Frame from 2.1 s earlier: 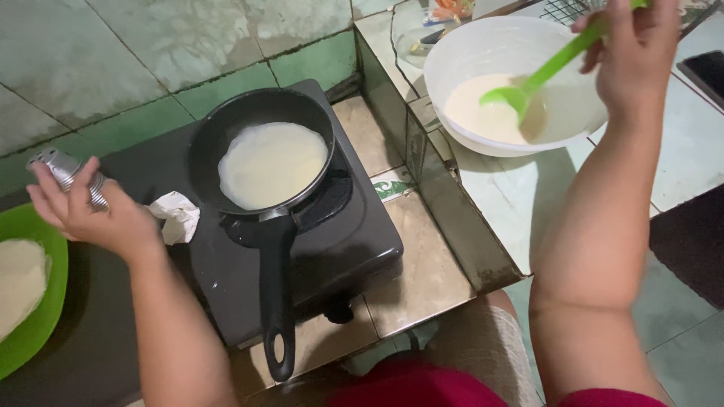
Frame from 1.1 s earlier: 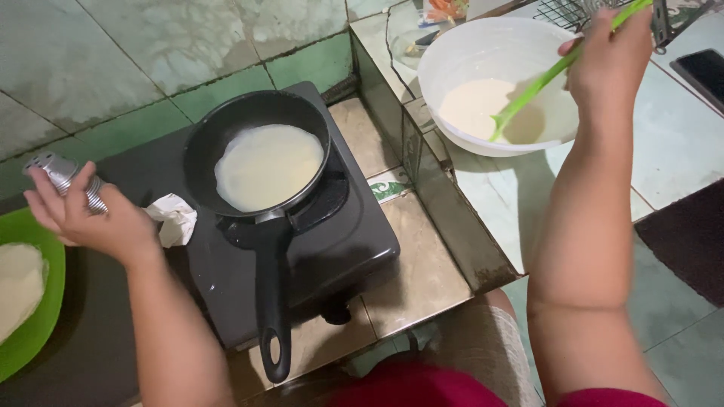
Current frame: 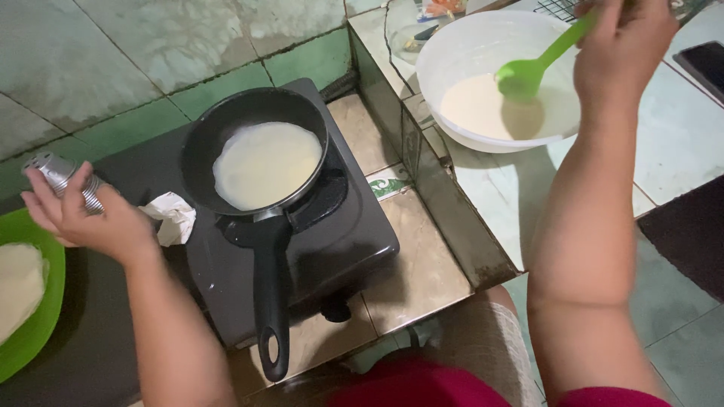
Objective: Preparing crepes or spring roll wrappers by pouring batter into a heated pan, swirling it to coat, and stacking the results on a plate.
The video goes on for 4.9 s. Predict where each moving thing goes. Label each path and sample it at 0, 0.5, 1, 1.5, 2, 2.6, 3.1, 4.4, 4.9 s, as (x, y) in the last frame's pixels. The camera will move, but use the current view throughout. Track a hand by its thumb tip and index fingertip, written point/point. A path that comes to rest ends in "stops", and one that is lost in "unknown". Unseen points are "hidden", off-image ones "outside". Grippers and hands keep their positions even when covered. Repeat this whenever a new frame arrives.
green plastic ladle: (560, 47) (529, 47) (551, 83) (526, 69) (554, 57) (544, 65) (547, 37) (545, 59) (540, 48)
left hand: (95, 192)/(95, 171) (96, 191)/(96, 170) (96, 193)/(95, 169) (97, 196)/(95, 169) (99, 193)/(95, 169) (98, 194)/(94, 171) (98, 196)/(94, 171) (109, 196)/(100, 169) (114, 159)/(108, 147)
right hand: outside/(600, 2) outside/(574, 4) outside/(621, 19) outside/(579, 9) outside/(587, 3) (602, 15)/(596, 9) outside/(630, 3) (621, 10)/(608, 10) (612, 16)/(583, 26)

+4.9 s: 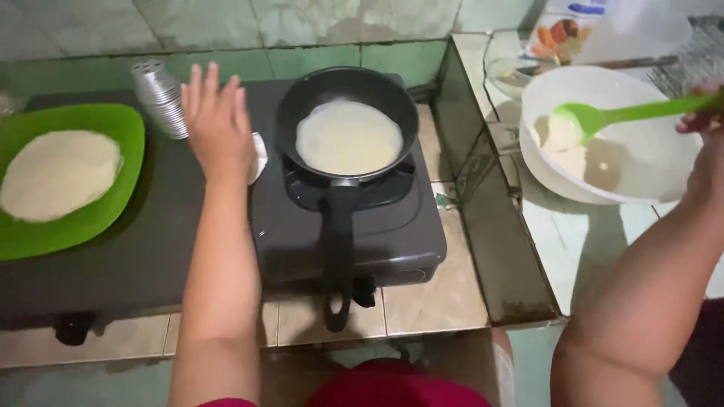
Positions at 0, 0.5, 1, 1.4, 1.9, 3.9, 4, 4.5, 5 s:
green plastic ladle: (639, 112) (634, 101) (627, 106) (621, 102) (621, 109) (625, 177) stops
white paper tissue: (258, 156) (258, 156) (258, 156) (258, 156) (258, 156) (258, 156) (258, 156) (258, 156) (246, 168)
left hand: (232, 91)/(229, 79) (252, 98)/(265, 89) (247, 98)/(247, 80) (245, 108)/(260, 93) (247, 102)/(256, 105) (232, 92)/(232, 129) (224, 90)/(230, 122) (216, 98)/(207, 90) (217, 148)/(212, 119)
right hand: outside/(693, 103) (708, 102)/(689, 98) (664, 91)/(646, 93) (639, 95)/(623, 92) (701, 82)/(663, 98) (547, 74)/(546, 74) (501, 74)/(495, 79) (386, 109)/(391, 101) (395, 172)/(399, 162)

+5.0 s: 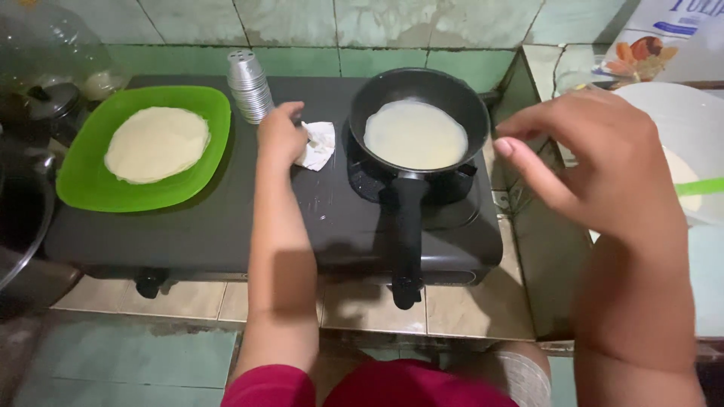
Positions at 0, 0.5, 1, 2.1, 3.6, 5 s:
white paper tissue: (316, 145) (312, 130) (320, 164) (338, 200) (343, 160) (456, 258)
left hand: (295, 123)/(295, 96) (308, 121)/(304, 107) (302, 171)/(318, 157) (340, 220)/(345, 185) (340, 174)/(349, 149) (457, 281)/(475, 246)
right hand: (506, 142)/(514, 131) (547, 167)/(551, 168) (556, 175)/(562, 179) (554, 175)/(559, 182) (544, 180)/(549, 186) (544, 187)/(548, 191)

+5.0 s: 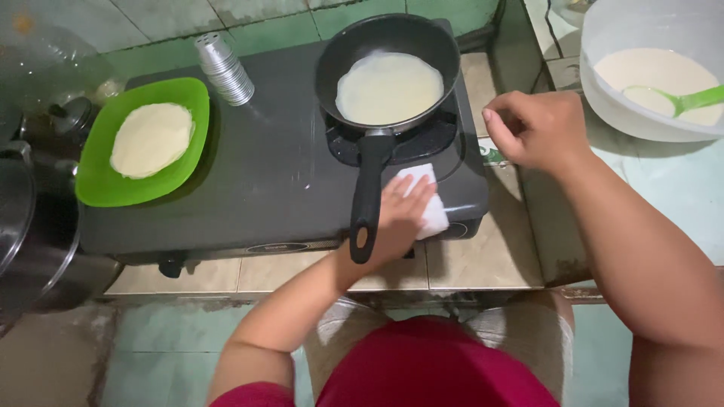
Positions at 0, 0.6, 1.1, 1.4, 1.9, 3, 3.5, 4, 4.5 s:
white paper tissue: (421, 200) (434, 198) (222, 210) (263, 186) (285, 128) (275, 114) stops
left hand: (422, 222)/(432, 184) (435, 217)/(443, 187) (232, 223)/(220, 195) (268, 199)/(265, 169) (288, 136)/(289, 110) (247, 66)/(256, 48) (259, 67)/(264, 60) (245, 54)/(238, 29) (215, 67)/(199, 11)
right hand: (489, 110)/(494, 114) (496, 107)/(503, 111) (485, 112)/(492, 115) (487, 92)/(494, 97) (509, 61)/(508, 30) (496, 60)/(495, 51) (488, 69)/(489, 58) (488, 57)/(483, 37) (476, 70)/outside

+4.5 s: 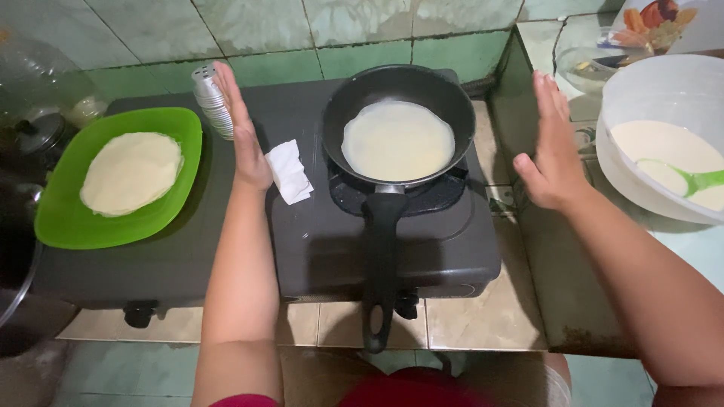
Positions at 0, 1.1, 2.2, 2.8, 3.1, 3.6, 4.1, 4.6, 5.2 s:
left hand: (238, 130)/(223, 68) (256, 134)/(251, 72) (256, 135)/(252, 74) (256, 135)/(251, 74) (258, 136)/(251, 75) (279, 136)/(256, 75) (293, 141)/(258, 80) stops
right hand: (516, 152)/(545, 79) (504, 159)/(531, 90) (505, 157)/(540, 88) stops

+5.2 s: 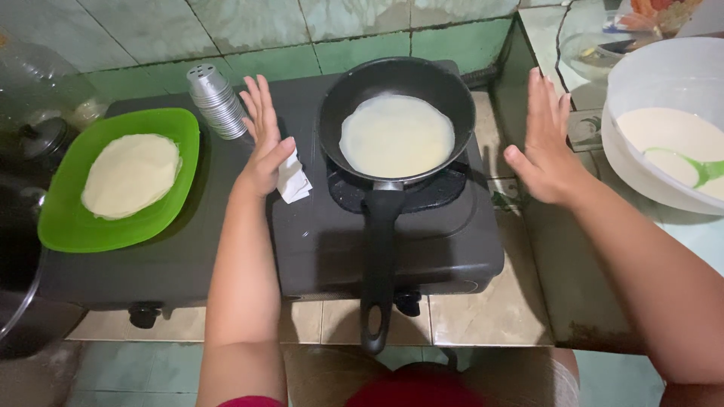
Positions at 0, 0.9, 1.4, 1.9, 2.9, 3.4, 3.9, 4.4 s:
left hand: (293, 140)/(257, 77) (287, 137)/(255, 77) (286, 136)/(255, 77) (283, 135)/(255, 76) (258, 108)/(256, 100) (266, 107)/(260, 105) (264, 107)/(262, 109) (263, 108)/(265, 114)
right hand: (503, 150)/(539, 78) (504, 149)/(540, 78) (505, 149)/(541, 77) (504, 148)/(541, 76) (534, 127)/(535, 117) (525, 131)/(525, 130) (522, 134)/(520, 133) (523, 132)/(527, 129)

